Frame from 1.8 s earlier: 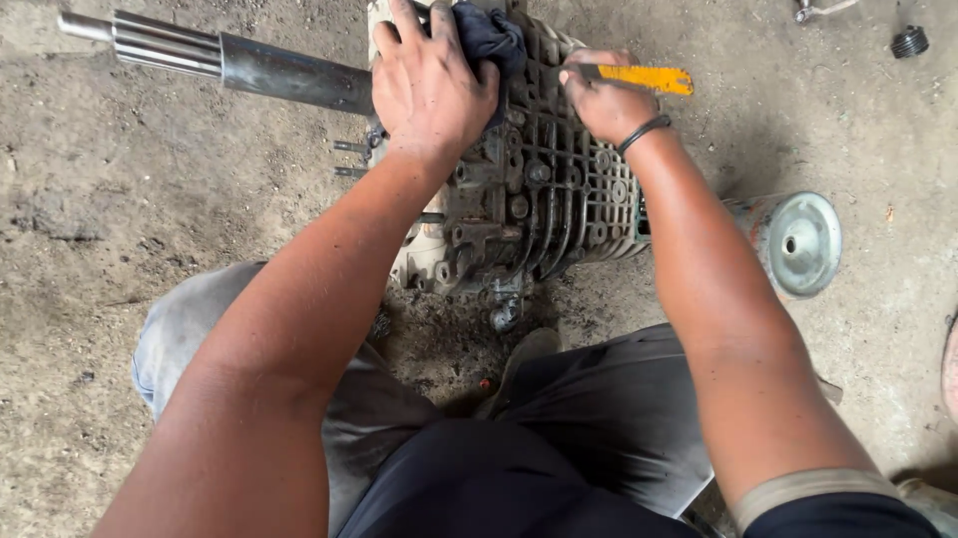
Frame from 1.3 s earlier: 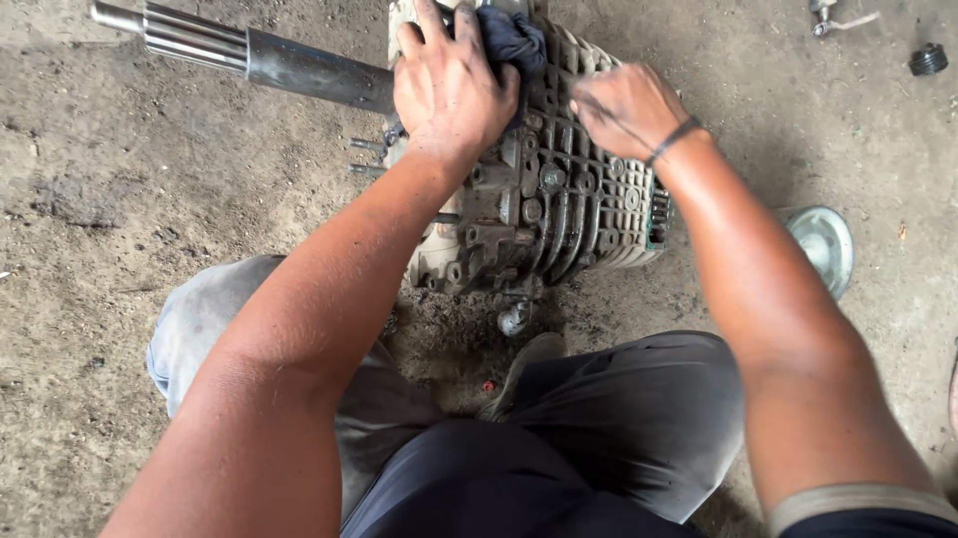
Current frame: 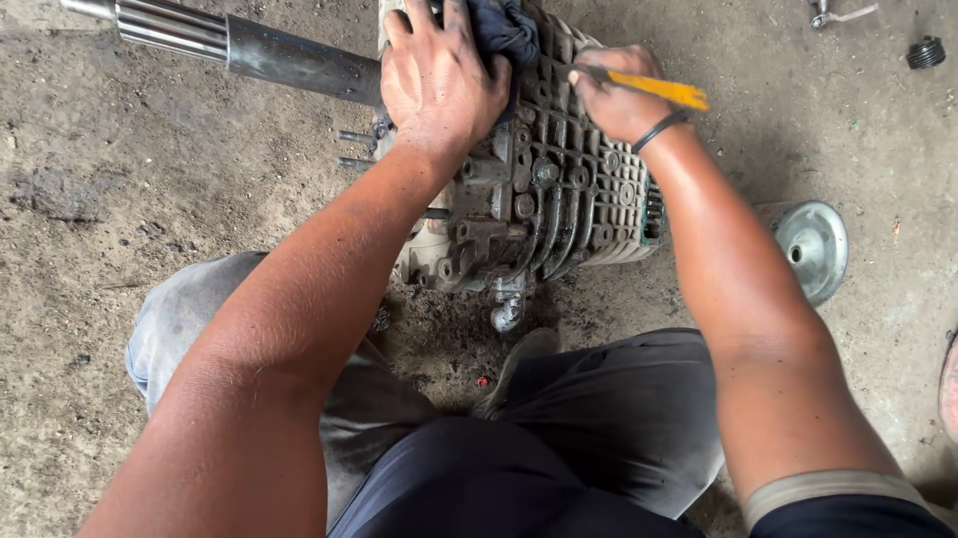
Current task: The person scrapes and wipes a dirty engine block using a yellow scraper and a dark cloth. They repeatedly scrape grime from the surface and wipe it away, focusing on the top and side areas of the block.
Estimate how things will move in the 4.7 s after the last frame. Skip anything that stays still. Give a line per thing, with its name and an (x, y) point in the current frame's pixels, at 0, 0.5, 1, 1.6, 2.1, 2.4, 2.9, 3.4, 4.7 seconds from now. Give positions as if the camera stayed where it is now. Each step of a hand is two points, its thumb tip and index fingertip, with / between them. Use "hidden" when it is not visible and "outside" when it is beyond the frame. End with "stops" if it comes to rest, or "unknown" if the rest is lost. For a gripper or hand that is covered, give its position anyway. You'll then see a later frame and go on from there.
yellow saw-blade scraper: (632, 82) (659, 43) (638, 26) (625, 36) (603, 21) (605, 19) (629, 26) (628, 28) (597, 26)
left hand: (496, 58)/outside (492, 58)/outside (489, 59)/outside (493, 56)/outside (490, 58)/outside (490, 60)/outside (491, 62)/outside (490, 66)/(439, 3) (493, 74)/(443, 10)
right hand: (579, 77)/(576, 83) (587, 77)/(590, 95) (579, 61)/(576, 75) (566, 56)/(569, 85) (557, 51)/(557, 73) (564, 56)/(565, 76) (569, 65)/(569, 79) (563, 67)/(562, 82) (559, 84)/(565, 90)

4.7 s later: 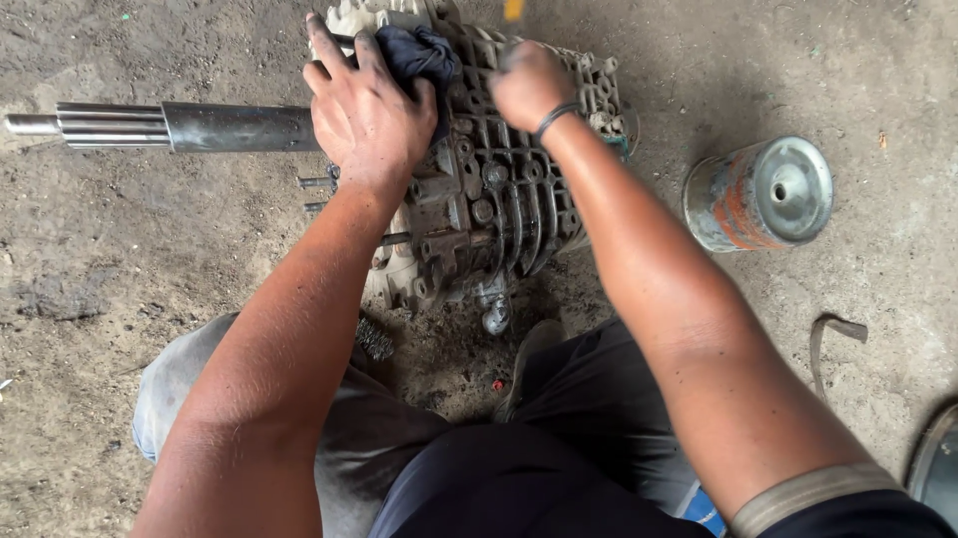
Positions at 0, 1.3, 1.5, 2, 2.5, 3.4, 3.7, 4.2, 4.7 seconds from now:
yellow saw-blade scraper: (513, 15) (539, 24) (520, 17) (497, 16) (549, 24) (685, 114) (658, 107) (670, 95) (648, 72)
dark blue cloth: (418, 60) (411, 63) (410, 60) (412, 59) (410, 60) (396, 91) (394, 93) (400, 83) (372, 40)
left hand: (414, 90)/(351, 42) (412, 90)/(346, 40) (411, 92)/(349, 42) (410, 89)/(346, 37) (408, 92)/(343, 42) (399, 87)/(345, 12) (388, 97)/(352, 26) (392, 80)/(362, 29) (378, 54)/outside
right hand: (491, 80)/(500, 84) (492, 88)/(496, 97) (486, 82)/(500, 94) (480, 82)/(491, 82) (479, 74)/(483, 86) (593, 148)/(590, 150) (588, 139)/(578, 130) (595, 115)/(590, 103) (602, 82)/(603, 75)

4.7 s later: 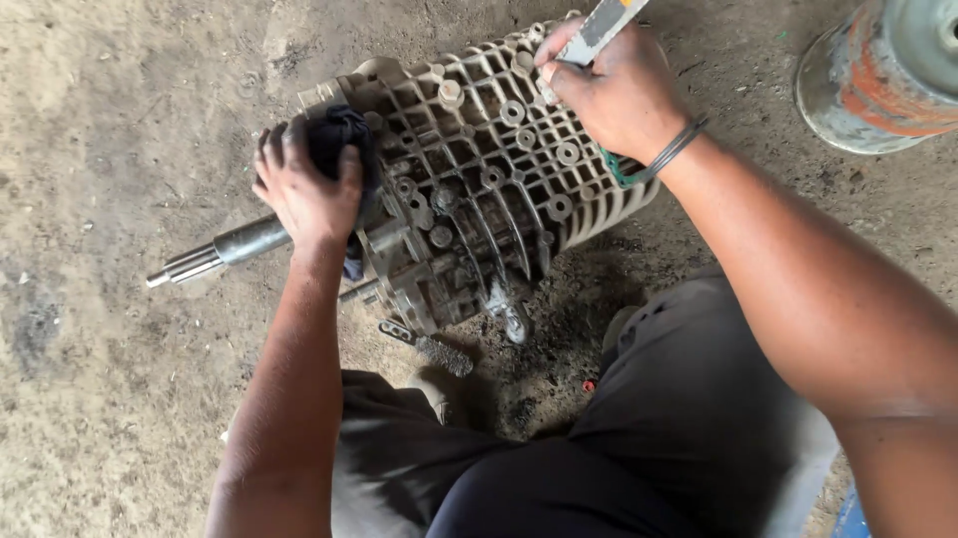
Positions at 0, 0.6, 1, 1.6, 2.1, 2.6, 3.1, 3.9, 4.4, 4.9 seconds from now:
yellow saw-blade scraper: (611, 15) (562, 51) (557, 58) (564, 60) (560, 34) (639, 97) (588, 133) (512, 212) (478, 101) (304, 197)
dark blue cloth: (341, 149) (420, 130) (369, 141) (425, 151) (313, 190) (336, 170) (325, 157) (363, 200) (412, 200) (389, 223)
left hand: (350, 157)/(300, 118) (437, 155)/(419, 137) (366, 134)/(367, 125) (403, 168)/(412, 161) (300, 158)/(278, 151) (337, 177)/(305, 151) (320, 173)/(298, 152) (381, 218)/(364, 193) (446, 213)/(410, 159) (329, 176)/(331, 142)
right hand: (547, 68)/(543, 60) (533, 66)/(533, 73) (536, 68)/(536, 82) (540, 67)/(542, 76) (509, 94)/(508, 94) (519, 138)/(506, 130) (488, 147)/(485, 128) (473, 212)/(478, 188) (439, 178)/(445, 182) (426, 189)/(455, 110)

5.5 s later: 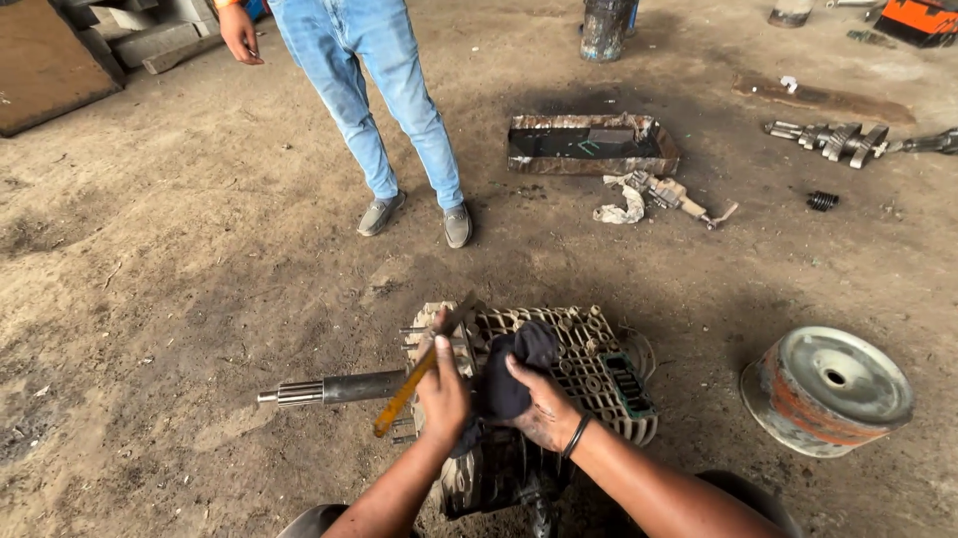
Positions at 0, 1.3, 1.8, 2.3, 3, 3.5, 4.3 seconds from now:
yellow saw-blade scraper: (421, 369) (437, 339) (419, 315) (475, 317) (460, 305) (380, 291) (352, 304)
dark blue cloth: (512, 371) (507, 340) (464, 339) (517, 331) (516, 357) (540, 365) (493, 476)
left hand: (444, 341)/(446, 314) (467, 323)/(482, 336) (428, 303)/(444, 307) (499, 335)/(503, 340) (492, 322)/(497, 334) (401, 296)/(413, 304) (358, 291)/(382, 301)
right hand: (510, 364)/(491, 372) (494, 352)/(477, 360) (479, 364)/(478, 367) (515, 352)/(520, 319) (506, 371)/(513, 355) (530, 373)/(525, 358) (477, 489)/(464, 467)

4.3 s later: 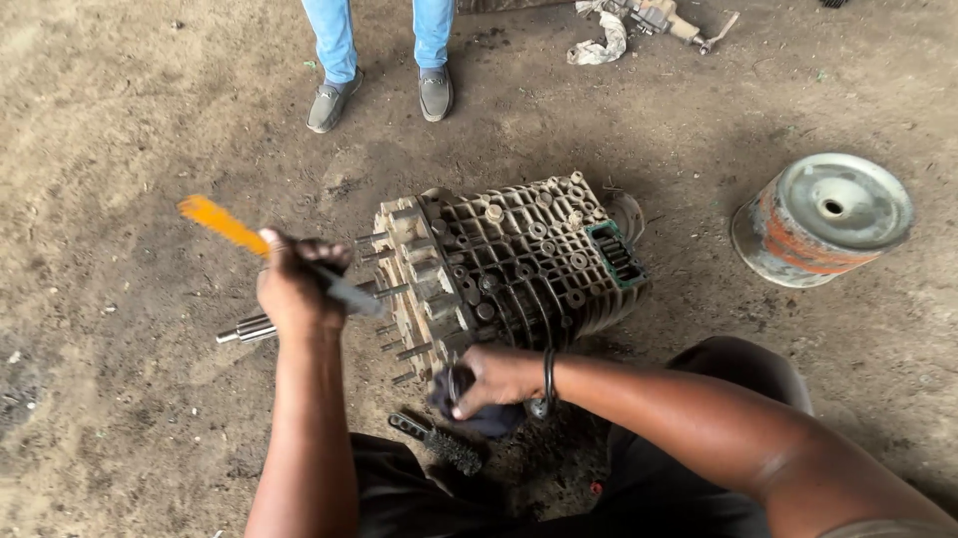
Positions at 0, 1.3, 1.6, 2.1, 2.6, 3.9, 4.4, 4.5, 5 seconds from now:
yellow saw-blade scraper: (272, 253) hidden hidden (449, 247) (237, 219) (387, 242) (500, 297) (496, 288) (500, 233)
dark blue cloth: (472, 403) (466, 299) (437, 307) (471, 296) (325, 243) (410, 267) (392, 273) stops
left hand: (277, 236)/(309, 244) (448, 270)/(436, 267) (413, 261)/(419, 260) (469, 273)/(469, 272) (272, 213)/(278, 219) (393, 263)/(375, 238) (491, 300)/(489, 281) (485, 288)/(480, 266) (475, 250)/(476, 238)
right hand: (456, 420)/(441, 398) (470, 330)/(482, 313) (465, 332)/(444, 320) (472, 320)/(460, 289) (469, 298)/(466, 299) (534, 210)/(533, 209) (508, 299)/(491, 269) (512, 293)/(496, 272) (543, 198)/(515, 217)

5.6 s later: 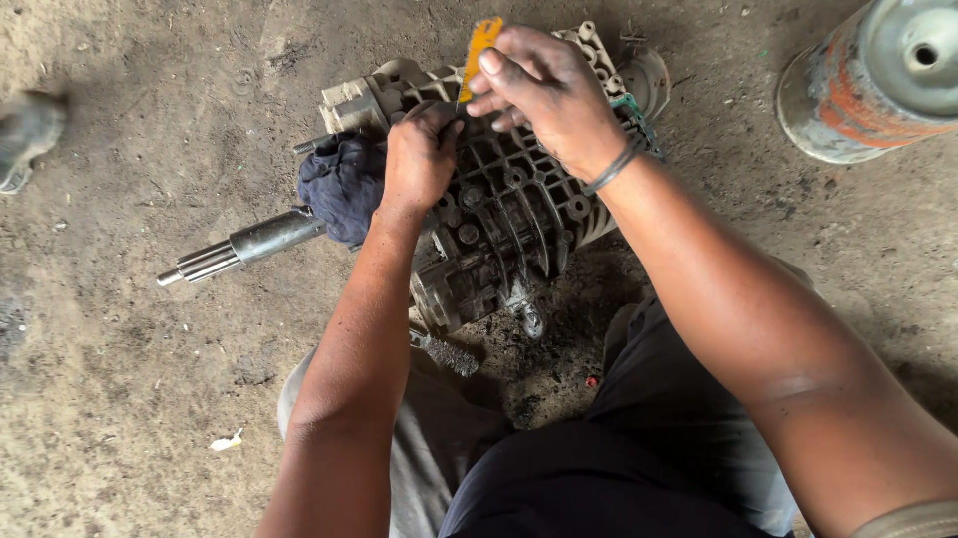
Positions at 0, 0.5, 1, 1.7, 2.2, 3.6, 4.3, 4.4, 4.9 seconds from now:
yellow saw-blade scraper: (473, 75) (470, 64) (476, 83) (499, 90) (517, 129) (534, 113) (524, 194) (524, 200) (514, 199)
dark blue cloth: (341, 187) (341, 187) (341, 187) (367, 166) (364, 171) (373, 173) stops
left hand: (460, 125)/(458, 116) (459, 130)/(457, 124) (459, 133)/(456, 126) (378, 156)/(344, 121) (373, 159)/(337, 133) (377, 160)/(344, 139) (377, 160)/(346, 140) (377, 157)/(344, 139) (370, 163)/(349, 150)
right hand: (494, 63)/(483, 70) (484, 62)/(469, 31) (475, 102)/(492, 100) (475, 126)/(475, 122) (477, 159)/(479, 158) (486, 150)/(474, 149) (488, 153)/(481, 151) (489, 155)/(479, 152) (482, 151)/(471, 146)

